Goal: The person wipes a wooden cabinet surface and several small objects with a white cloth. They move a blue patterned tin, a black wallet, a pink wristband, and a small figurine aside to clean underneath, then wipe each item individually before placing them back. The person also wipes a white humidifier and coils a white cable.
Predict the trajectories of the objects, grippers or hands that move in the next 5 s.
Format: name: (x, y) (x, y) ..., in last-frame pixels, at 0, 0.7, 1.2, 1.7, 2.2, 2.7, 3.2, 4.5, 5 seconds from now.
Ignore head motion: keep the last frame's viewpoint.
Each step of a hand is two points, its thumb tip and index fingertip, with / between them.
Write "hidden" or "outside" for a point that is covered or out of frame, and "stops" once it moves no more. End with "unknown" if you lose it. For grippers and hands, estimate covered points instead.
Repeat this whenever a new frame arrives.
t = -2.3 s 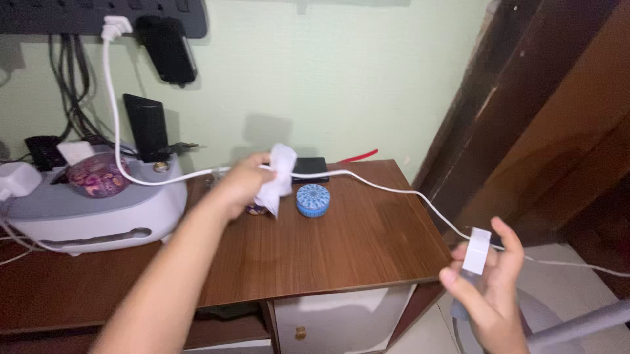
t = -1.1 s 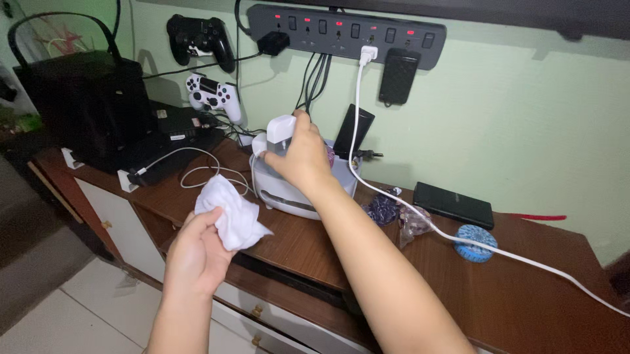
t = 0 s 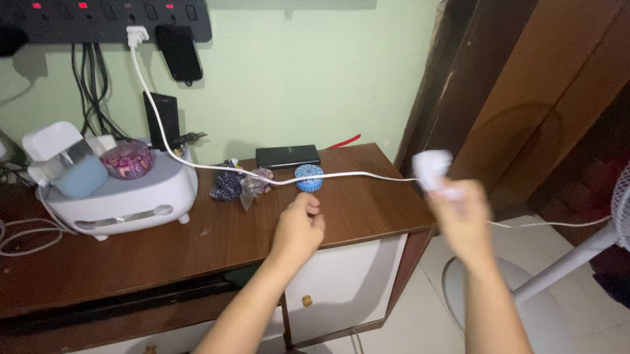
white cloth: (433, 170) (361, 192) (350, 170) (361, 135) (339, 146) (339, 146) (339, 146) (328, 141) (260, 148)
blue patterned round tin: (309, 177) (309, 177) (303, 181) (289, 163) (282, 154) (263, 148) (266, 150) (264, 123) (255, 135)
flat black rectangular wallet: (287, 156) (287, 156) (287, 156) (287, 156) (300, 147) (284, 159) (286, 193) (269, 160) (269, 160)
white power cable: (310, 177) (304, 180) (296, 173) (287, 161) (280, 150) (265, 141) (272, 146) (283, 126) (274, 135)
left hand: (319, 216)/(315, 205) (317, 195)/(304, 155) (315, 185)/(297, 144) (305, 158)/(281, 125) (293, 155)/(280, 114) (275, 149)/(264, 115) (277, 152)/(265, 123) (268, 111)/(263, 88) (261, 127)/(256, 96)
right hand: (431, 193)/(443, 190) (348, 218)/(341, 198) (340, 207)/(337, 184) (332, 156)/(342, 146) (299, 168)/(296, 144) (284, 174)/(292, 152) (303, 215)/(305, 187) (310, 163)/(321, 150) (228, 153)/(216, 167)

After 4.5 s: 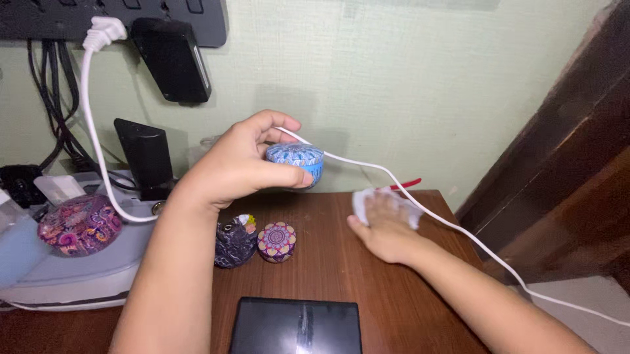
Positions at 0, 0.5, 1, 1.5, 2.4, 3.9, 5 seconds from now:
white cloth: (386, 208) (283, 234) (419, 201) (316, 203) (391, 251) (391, 251) (302, 219)
blue patterned round tin: (295, 162) (281, 173) (293, 171) (285, 167) (296, 168) (300, 179) (298, 168)
pink strap band: (404, 184) (404, 184) (404, 184) (388, 188) (365, 195) (257, 335) (307, 344)
white power cable: (320, 152) (307, 154) (315, 155) (315, 152) (319, 150) (317, 162) (320, 151)
left hand: (304, 178)/(299, 127) (289, 197)/(288, 139) (298, 197)/(297, 143) (292, 192)/(296, 136) (306, 193)/(300, 140) (305, 203)/(306, 147) (304, 193)/(302, 136)
right hand: (350, 218)/(366, 195) (239, 209)/(223, 218) (388, 199)/(407, 214) (291, 225)/(286, 209) (369, 207)/(381, 209) (284, 351)/(283, 325) (277, 235)/(263, 214)

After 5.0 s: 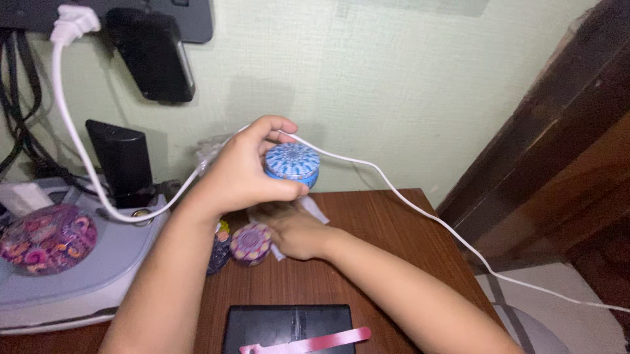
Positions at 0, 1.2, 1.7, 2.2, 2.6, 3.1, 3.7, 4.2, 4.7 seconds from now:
white cloth: (293, 216) (339, 162) (428, 26) (426, 102) (270, 47) (312, 59) (207, 146) (225, 109) hidden
blue patterned round tin: (292, 165) (294, 171) (285, 163) (304, 182) (334, 200) (343, 204) (309, 184) (285, 166) (264, 158)
white power cable: (315, 148) (323, 136) (316, 119) (336, 139) (348, 150) (295, 141) (259, 128) (301, 120) (297, 113)
left hand: (299, 191)/(295, 132) (300, 209)/(302, 124) (292, 201)/(293, 114) (305, 222)/(316, 128) (339, 242)/(340, 139) (343, 248)/(349, 143) (309, 226)/(315, 127) (292, 209)/(293, 107) (271, 205)/(272, 100)
right hand: (266, 233)/(251, 212) (351, 154)/(351, 150) (413, 54)/(414, 22) (418, 105)/(410, 123) (256, 79)/(236, 54) (304, 90)/(284, 67) (210, 170)/(204, 165) (228, 120)/(221, 110) (286, 189)/(274, 182)

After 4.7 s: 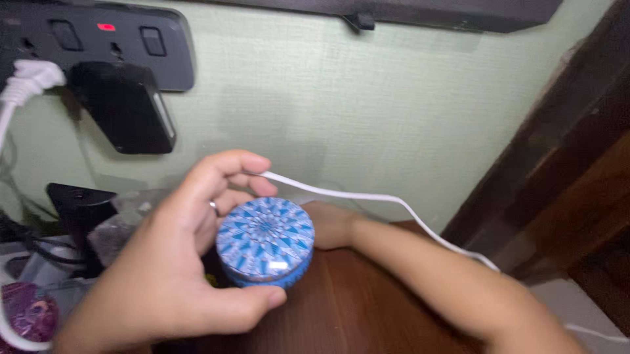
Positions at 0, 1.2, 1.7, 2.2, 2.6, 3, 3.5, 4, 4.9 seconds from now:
white cloth: hidden (371, 78) (421, 172) (379, 229) (337, 318) (379, 239) outside (371, 263) (400, 279)
blue patterned round tin: (265, 241) (249, 230) (267, 233) (281, 235) (295, 243) (294, 228) (301, 241) (307, 249) (302, 260)
white power cable: (300, 186) (294, 182) (307, 185) (311, 191) (320, 200) (311, 205) (321, 226) (323, 232) (308, 247)
left hand: (275, 300)/(271, 171) (258, 294)/(254, 164) (277, 296)/(274, 171) (294, 291)/(286, 178) (308, 302)/(302, 192) (308, 265)/(292, 199) (319, 273)/(301, 217) (327, 281)/(305, 226) (338, 349)/(343, 280)
right hand: (288, 233)/(275, 225) (357, 76)/(351, 55) (413, 173)/(410, 179) (388, 243)/(369, 234) (358, 335)/(332, 343) (380, 254)/(373, 244) outside (383, 288)/(351, 278) (414, 313)/(391, 307)

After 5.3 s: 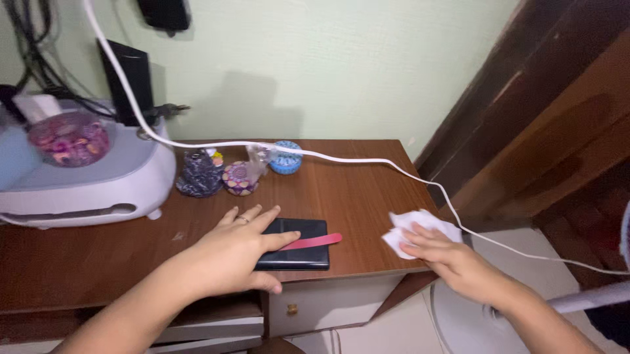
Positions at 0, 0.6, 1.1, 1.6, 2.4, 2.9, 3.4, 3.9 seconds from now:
white cloth: (419, 232) (311, 248) (114, 272) (267, 235) (209, 256) (287, 211) (288, 217) (328, 213)
flat black rectangular wallet: (285, 245) (262, 222) (190, 166) (166, 190) (127, 221) (136, 254) (140, 263) (171, 246)
pink strap band: (305, 242) (275, 212) (203, 155) (182, 174) (146, 205) (151, 241) (162, 258) (188, 241)
left hand: (276, 294)/(302, 234) (247, 259)/(264, 208) (164, 223)/(182, 149) (145, 242)/(161, 173) (89, 284)/(113, 212) (109, 308)/(129, 242) (127, 310)/(147, 253) (163, 286)/(168, 235)
right hand: (420, 263)/(394, 246) (307, 317)/(282, 272) outside/(55, 312) (252, 294)/(240, 250) (167, 337)/(178, 268) (240, 255)/(258, 207) (261, 262)/(261, 222) (337, 218)/(329, 214)

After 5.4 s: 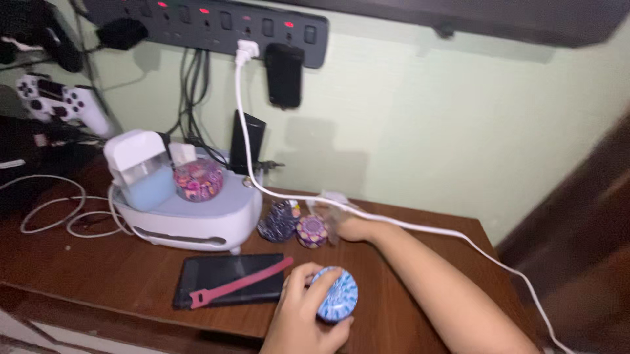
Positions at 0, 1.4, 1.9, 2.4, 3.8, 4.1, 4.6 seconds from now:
white cloth: (335, 206) (354, 262) (436, 306) (415, 285) (384, 294) (369, 282) (405, 283)
blue patterned round tin: (335, 294) (306, 285) (374, 291) (378, 298) (367, 296) (361, 306) (383, 299)
left hand: (346, 320)/(337, 272) (323, 305)/(305, 261) (384, 319)/(367, 267) (385, 325)/(372, 271) (383, 323)/(367, 265) (386, 326)/(359, 260) (389, 327)/(362, 267)
right hand: (325, 224)/(311, 212) (364, 281)/(333, 274) (430, 304)/(429, 284) (432, 282)/(431, 277) (385, 296)/(392, 285) (366, 287)/(373, 280) (415, 304)/(406, 275)

